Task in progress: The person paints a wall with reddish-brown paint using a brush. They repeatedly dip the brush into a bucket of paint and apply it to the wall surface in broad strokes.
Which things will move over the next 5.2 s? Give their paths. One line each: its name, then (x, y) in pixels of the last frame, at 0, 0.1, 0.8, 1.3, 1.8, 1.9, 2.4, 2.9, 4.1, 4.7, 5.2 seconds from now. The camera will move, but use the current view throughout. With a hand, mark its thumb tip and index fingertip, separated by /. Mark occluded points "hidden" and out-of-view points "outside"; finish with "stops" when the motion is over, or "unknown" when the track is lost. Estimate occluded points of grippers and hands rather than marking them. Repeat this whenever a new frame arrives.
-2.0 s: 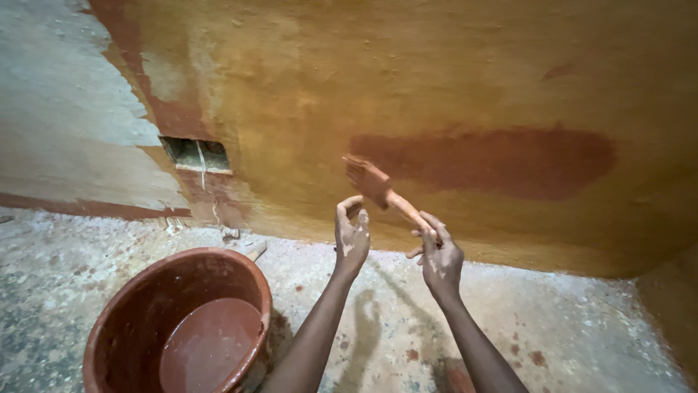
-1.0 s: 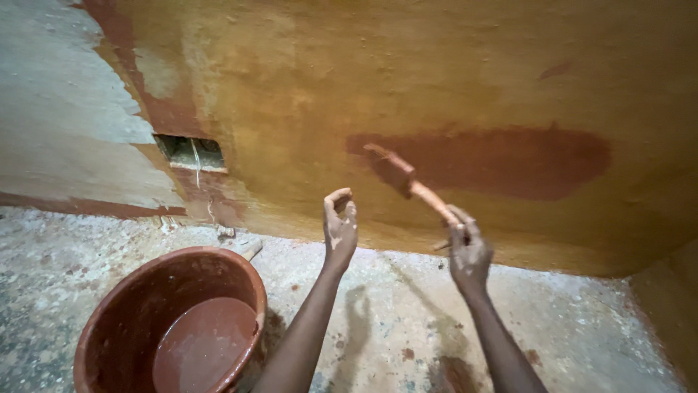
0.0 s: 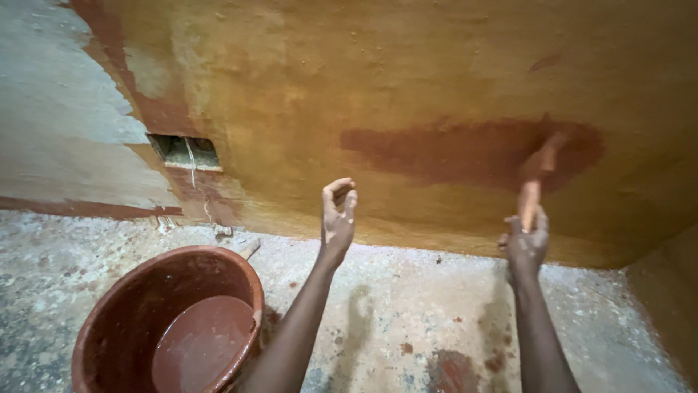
paintbrush with orange handle: (536, 178) (511, 179) (584, 185) (420, 194) (492, 179) (422, 185) (560, 192) (427, 185) (423, 187) (495, 174) (539, 175)
left hand: (354, 194)/(348, 183) (362, 194)/(357, 183) (350, 198)/(347, 190) (361, 199)/(360, 191) (352, 198)/(350, 190) (353, 197)/(349, 187) (322, 199)/(319, 188) (341, 197)/(344, 189) (350, 196)/(357, 191) (337, 197)/(345, 193) (338, 200)/(346, 194)
right hand: (510, 218)/(532, 203) (493, 220)/(515, 203) (560, 213)/(586, 201) (444, 226)/(444, 212) (483, 214)/(502, 203) (430, 224)/(439, 207) (549, 224)/(558, 219) (442, 224)/(444, 207) (452, 220)/(453, 203) (500, 211)/(510, 197) (537, 208)/(554, 201)

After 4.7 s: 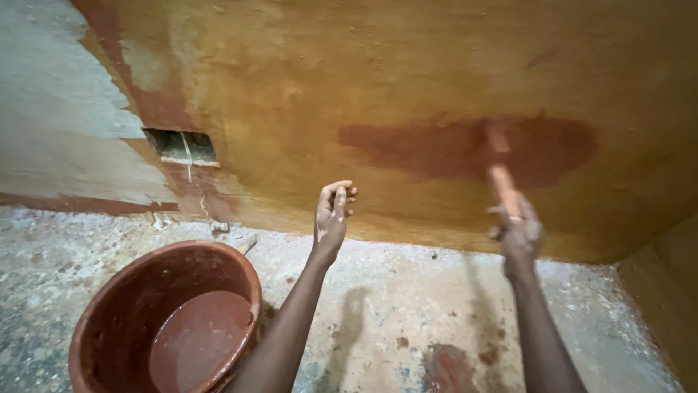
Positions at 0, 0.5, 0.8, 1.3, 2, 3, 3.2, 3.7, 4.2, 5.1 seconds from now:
paintbrush with orange handle: (498, 167) (542, 168) (512, 163) (466, 165) (382, 183) (249, 165) (263, 160) (357, 168) (302, 156) (416, 181)
left hand: (341, 189)/(349, 185) (342, 191)/(349, 186) (336, 189)/(341, 183) (330, 188)/(334, 180) (379, 212)/(378, 215) (269, 199)/(260, 187) (283, 190)/(276, 179) (340, 206)/(335, 183) (323, 200)/(304, 179) (415, 239)/(408, 211)
right hand: (503, 204)/(513, 190) (540, 201)/(557, 194) (514, 199)/(522, 187) (475, 198)/(490, 186) (384, 220)/(393, 200) (369, 233)/(373, 217) (384, 228)/(387, 215) (385, 231)/(387, 218) (368, 226)/(373, 215) (427, 209)/(427, 201)

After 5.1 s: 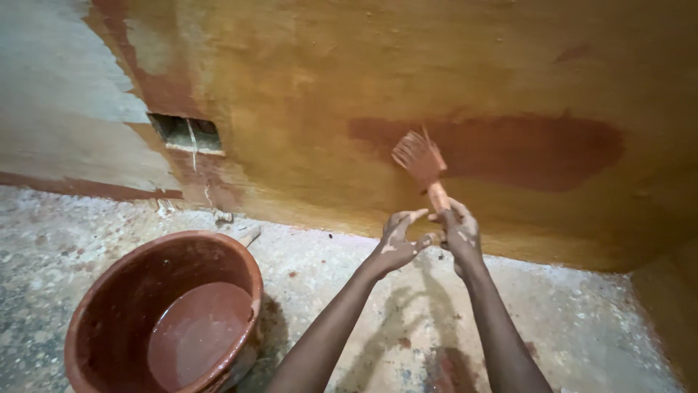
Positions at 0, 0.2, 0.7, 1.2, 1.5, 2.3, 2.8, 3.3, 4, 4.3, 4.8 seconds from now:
paintbrush with orange handle: (432, 180) (440, 183) (435, 189) (567, 197) (585, 187) (688, 193) (550, 188) (614, 185) (689, 187) (548, 179) (697, 209)
left hand: (430, 242)/(423, 211) (417, 229)/(408, 208) (376, 199)/(374, 197) (413, 208)/(408, 204) (440, 218)/(429, 217) (526, 186)/(508, 177) (505, 201)/(496, 184) (487, 202)/(482, 184) (465, 201)/(463, 186) (476, 202)/(476, 188) (467, 201)/(469, 188)
right hand: (443, 210)/(442, 202) (448, 210)/(448, 201) (429, 221)/(441, 201) (551, 228)/(570, 219) (556, 217)/(580, 207) (645, 225)/(674, 226) (565, 230)/(571, 215) (596, 223)/(614, 206) (652, 225)/(673, 213) (556, 229)/(559, 206) (654, 232)/(680, 230)

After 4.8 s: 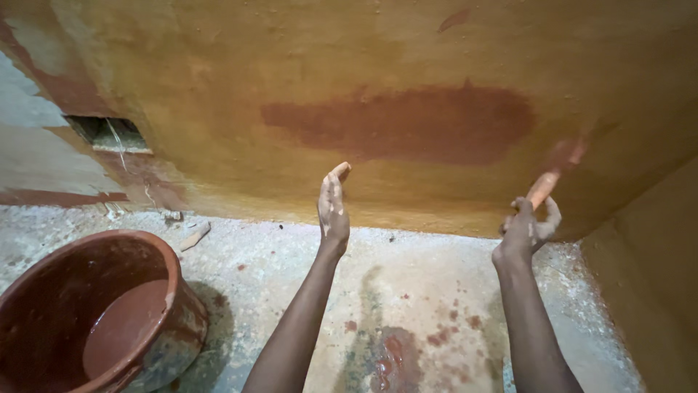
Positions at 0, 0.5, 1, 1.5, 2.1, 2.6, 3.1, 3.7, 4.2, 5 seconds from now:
paintbrush with orange handle: (554, 172) (397, 157) (536, 173) (452, 148) (412, 148) (544, 152) (403, 171) (440, 195) (460, 205) (444, 216)
left hand: (332, 176)/(345, 165) (360, 181)/(370, 172) (350, 180)/(358, 171) (355, 184)/(365, 177) (360, 189)/(370, 185) (346, 189)/(357, 185) (368, 198)/(368, 193) (411, 220)/(408, 203) (360, 225)/(356, 217) (348, 226)/(344, 222)
right hand: (519, 197)/(545, 195) (416, 200)/(422, 179) (512, 196)/(534, 193) (465, 189)/(468, 173) (431, 189)/(431, 171) (530, 185)/(541, 179) (423, 208)/(423, 193) (409, 246)/(411, 232) (444, 239)/(461, 230) (430, 242)/(453, 233)

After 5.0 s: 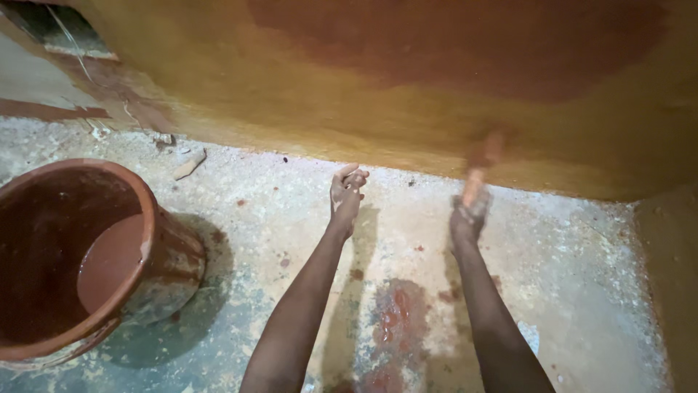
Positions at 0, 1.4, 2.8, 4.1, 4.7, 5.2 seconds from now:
paintbrush with orange handle: (480, 167) (567, 133) (661, 99) (461, 86) (487, 78) (695, 120)
left hand: (359, 174)/(355, 168) (331, 163)/(346, 160) (321, 139)/(349, 128) stops
right hand: (457, 198)/(487, 189) (514, 164)/(547, 167) (613, 147)/(651, 139) (491, 152)/(492, 122) (488, 138)/(506, 113) (670, 150)/(682, 150)

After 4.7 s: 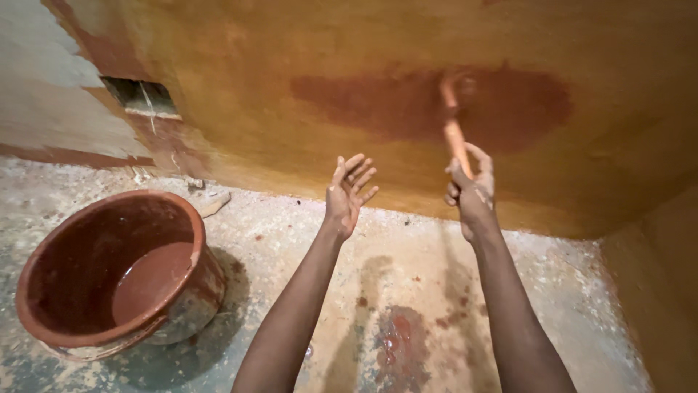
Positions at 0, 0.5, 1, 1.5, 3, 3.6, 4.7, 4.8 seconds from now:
paintbrush with orange handle: (453, 126) (585, 151) (381, 144) (424, 133) (381, 129) (309, 119) (418, 125) (410, 128)
left hand: (338, 162)/(361, 156) (340, 162)/(364, 158) (388, 175)/(394, 168) (415, 171)/(410, 152) (372, 170)/(368, 149) (331, 162)/(308, 142) (410, 165)/(420, 162) (392, 160)/(403, 161)
right hand: (457, 163)/(468, 148) (573, 170)/(584, 172) (394, 183)/(402, 172) (408, 208)/(418, 180) (461, 168)/(441, 173) (493, 174)/(469, 180) (479, 179)/(456, 186) (480, 180)/(456, 186)

